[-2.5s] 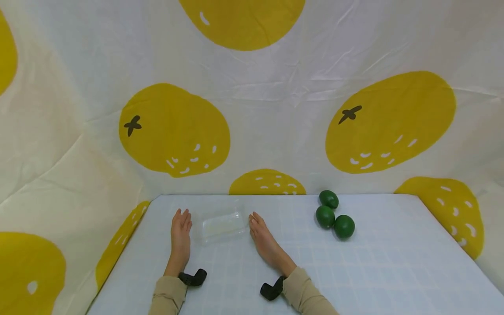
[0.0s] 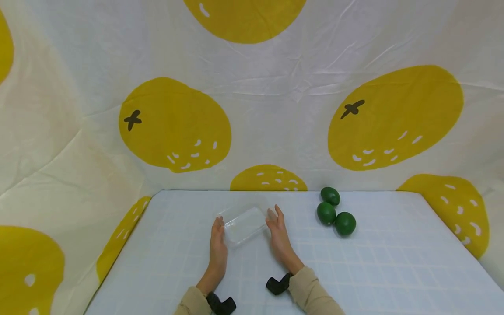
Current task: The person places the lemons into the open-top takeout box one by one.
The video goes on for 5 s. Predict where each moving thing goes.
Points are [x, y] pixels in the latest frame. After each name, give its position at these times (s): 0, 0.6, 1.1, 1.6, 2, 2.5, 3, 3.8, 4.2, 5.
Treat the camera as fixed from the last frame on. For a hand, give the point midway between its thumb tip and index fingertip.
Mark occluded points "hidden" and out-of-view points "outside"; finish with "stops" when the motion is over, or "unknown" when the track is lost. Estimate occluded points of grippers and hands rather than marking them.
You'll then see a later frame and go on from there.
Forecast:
clear plastic takeout box: [244, 222] [257, 225] [267, 226] [273, 227] stops
right hand: [271, 214] [285, 211] [293, 209] [291, 208] [291, 210] [293, 209] [291, 209] [338, 203] [350, 211] [348, 223]

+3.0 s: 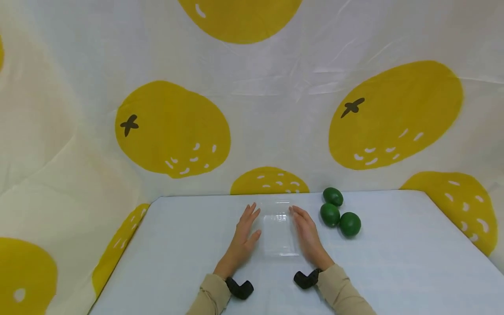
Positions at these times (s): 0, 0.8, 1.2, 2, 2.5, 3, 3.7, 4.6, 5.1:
green lemon: [350, 224] [350, 224] [350, 224] [350, 224] [352, 227] [355, 222] [338, 203] [279, 204] [274, 210]
right hand: [294, 211] [342, 203] [354, 211] [353, 224] [352, 227] [355, 222] [337, 203] [277, 203] [270, 211]

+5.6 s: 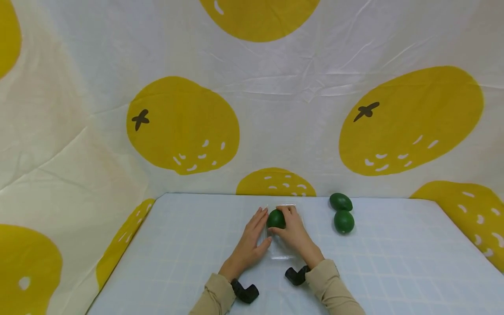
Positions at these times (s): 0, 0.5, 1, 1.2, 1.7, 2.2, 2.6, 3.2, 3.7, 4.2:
right hand: [273, 220] [271, 222] [273, 221] [280, 217] [323, 205] [345, 213] [344, 218] [343, 223] stops

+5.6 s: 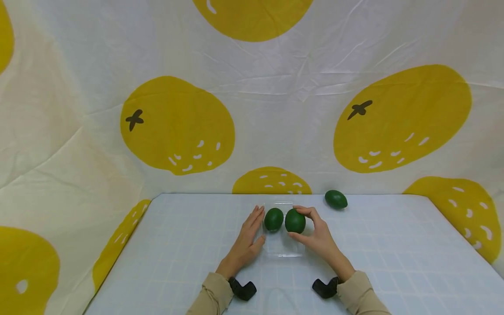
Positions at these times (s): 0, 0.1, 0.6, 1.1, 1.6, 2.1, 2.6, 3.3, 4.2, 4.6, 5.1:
green lemon: [295, 221] [293, 223] [289, 230] [289, 232] stops
green lemon: [335, 199] [335, 199] [335, 199] [335, 199] [335, 199] [335, 199] [335, 199] [332, 200] [331, 212] [328, 208] [309, 205]
right hand: [293, 225] [290, 228] [286, 235] [285, 236] [283, 235] [299, 213] [336, 196] [335, 202] [328, 215] [324, 210] [305, 209]

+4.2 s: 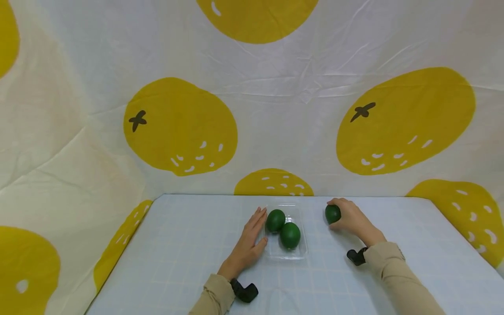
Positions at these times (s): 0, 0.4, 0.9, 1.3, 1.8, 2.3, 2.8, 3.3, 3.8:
green lemon: [333, 214] [330, 210] [312, 207] [289, 216] [275, 235] [274, 238] stops
right hand: [330, 217] [326, 212] [307, 211] [284, 221] [271, 240] [270, 243] [269, 244] [274, 247] [272, 247]

